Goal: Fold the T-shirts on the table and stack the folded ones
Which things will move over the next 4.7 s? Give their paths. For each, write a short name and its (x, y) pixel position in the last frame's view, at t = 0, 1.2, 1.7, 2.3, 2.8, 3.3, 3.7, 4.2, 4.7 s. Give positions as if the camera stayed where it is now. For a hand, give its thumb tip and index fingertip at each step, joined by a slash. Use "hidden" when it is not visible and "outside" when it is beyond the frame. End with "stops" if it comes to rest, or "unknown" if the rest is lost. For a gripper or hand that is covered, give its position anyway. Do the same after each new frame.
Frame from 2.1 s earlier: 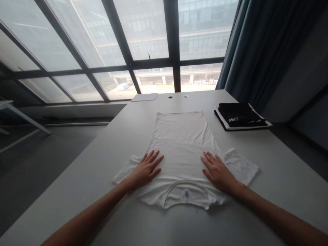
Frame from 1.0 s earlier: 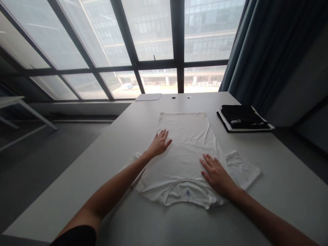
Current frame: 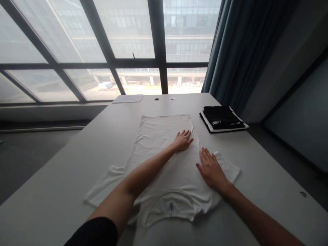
left hand: (193, 139)/(192, 132) (209, 160)/(207, 149) (212, 150)/(213, 157) (197, 164)/(202, 150) (196, 167)/(201, 156) (211, 195)/(214, 189) (221, 199)/(215, 197) (214, 193)/(219, 183) (203, 177)/(207, 163)
right hand: (198, 164)/(199, 153) (230, 167)/(233, 167) (216, 157)/(215, 159) (211, 157)/(206, 153) (207, 156)/(205, 155) (207, 155)/(205, 156) (207, 155)/(205, 156) (205, 156)/(206, 156) (208, 153)/(207, 157)

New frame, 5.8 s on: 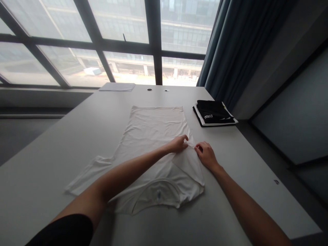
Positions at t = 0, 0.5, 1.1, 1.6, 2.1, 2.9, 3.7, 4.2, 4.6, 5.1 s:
white T-shirt: (157, 148) (156, 153) (156, 156) (156, 156) (156, 156) (162, 154) (159, 155) stops
left hand: (186, 145)/(187, 141) (196, 164)/(197, 148) (197, 164)/(199, 151) (196, 166)/(198, 151) (162, 143)/(163, 132) (81, 190)/(75, 193) (115, 168)/(117, 164) (110, 169)/(117, 166) (118, 178)/(123, 162) (113, 160)/(120, 148)
right hand: (195, 147)/(196, 149) (199, 147)/(196, 147) (201, 191)/(200, 172) (203, 209)/(199, 184) (186, 153)/(183, 139) (118, 179)/(116, 174) (122, 162)/(120, 164) (128, 163)/(123, 150) (133, 163)/(130, 159) (127, 186)/(122, 173)

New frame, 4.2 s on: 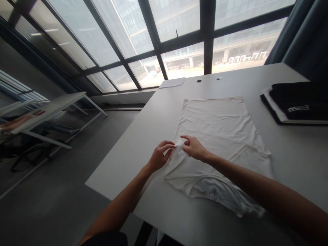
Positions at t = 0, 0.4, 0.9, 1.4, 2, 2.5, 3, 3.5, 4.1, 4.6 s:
left hand: (172, 149)/(177, 148) (176, 158)/(180, 146) (173, 143)/(177, 134) (176, 142)/(178, 131) (182, 149)/(186, 138) (192, 153)/(188, 139) (191, 152)/(189, 138) (196, 172)/(203, 157) (193, 178)/(201, 163) (187, 152)/(186, 140)
right hand: (184, 148)/(180, 136) (188, 149)/(185, 145) (183, 167)/(179, 155) (171, 193)/(165, 173) (173, 193)/(166, 173) (242, 156)/(241, 143) (240, 161)/(241, 147) (231, 185)/(224, 164) (242, 200)/(231, 174) (243, 154)/(247, 142)

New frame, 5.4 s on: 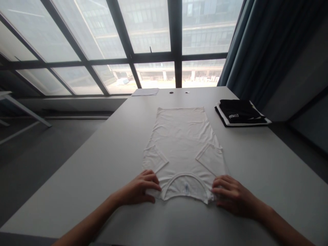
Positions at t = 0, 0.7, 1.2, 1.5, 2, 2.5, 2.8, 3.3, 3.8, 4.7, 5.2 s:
white T-shirt: (183, 152) (182, 139) (182, 132) (182, 132) (182, 131) (182, 129) (182, 129) (182, 129) (182, 129) (182, 129) (182, 137)
left hand: (155, 205)/(161, 193) (156, 156)/(156, 158) (165, 128)/(163, 130) (159, 131)/(157, 132) (157, 128)/(154, 130) (169, 132)/(170, 126) (172, 138)/(172, 129) (172, 136)/(171, 128) (173, 136)/(172, 128) (168, 137)/(166, 129) (151, 164)/(157, 151)
right hand: (218, 204)/(213, 195) (215, 155)/(214, 157) (200, 127)/(200, 129) (206, 129)/(208, 131) (207, 125)/(209, 128) (198, 129)/(198, 124) (194, 134)/(197, 127) (193, 134)/(198, 128) (203, 132)/(208, 126) (203, 135)/(205, 128) (211, 156)/(207, 148)

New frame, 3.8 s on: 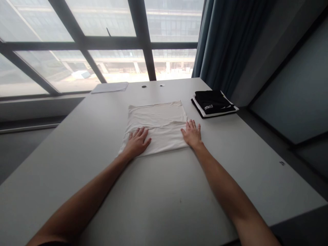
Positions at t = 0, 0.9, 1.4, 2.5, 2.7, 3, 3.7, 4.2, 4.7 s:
white T-shirt: (158, 129) (158, 129) (159, 139) (161, 140) (159, 134) (161, 133) (163, 129) stops
left hand: (150, 138)/(148, 129) (144, 140)/(141, 131) (126, 177)/(131, 160) (113, 140)/(114, 145) (122, 124)/(123, 128) (128, 125)/(127, 123) (133, 116)/(134, 116) (156, 122)/(156, 115) (143, 129)/(141, 123)
right hand: (182, 128)/(186, 121) (182, 131)/(184, 123) (192, 152)/(187, 144) (195, 122)/(195, 123) (184, 113)/(184, 114) (182, 114)/(183, 113) (186, 113)/(185, 111) (169, 120)/(169, 114) (179, 127)/(183, 119)

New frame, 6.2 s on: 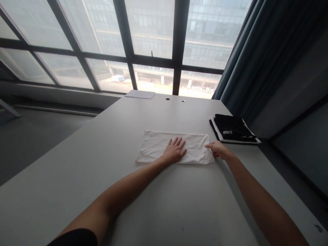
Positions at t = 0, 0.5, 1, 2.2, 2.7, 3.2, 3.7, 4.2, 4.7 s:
white T-shirt: (174, 148) (169, 147) (163, 145) (156, 147) (157, 149) (159, 146) (156, 147) (194, 132) (232, 124)
left hand: (186, 150)/(185, 142) (183, 132)/(185, 130) (167, 139)/(167, 133) (146, 141)/(146, 128) (141, 162)/(141, 161) (152, 139)/(151, 132) (150, 146)/(146, 137) (185, 127)/(183, 121) (225, 124)/(222, 115)
right hand: (203, 146)/(207, 146) (185, 138)/(185, 134) (168, 155)/(166, 146) (169, 153)/(167, 147) (173, 153)/(171, 154) (164, 143)/(167, 136) (170, 148)/(171, 149) (209, 128)/(207, 127) (245, 126)/(247, 124)

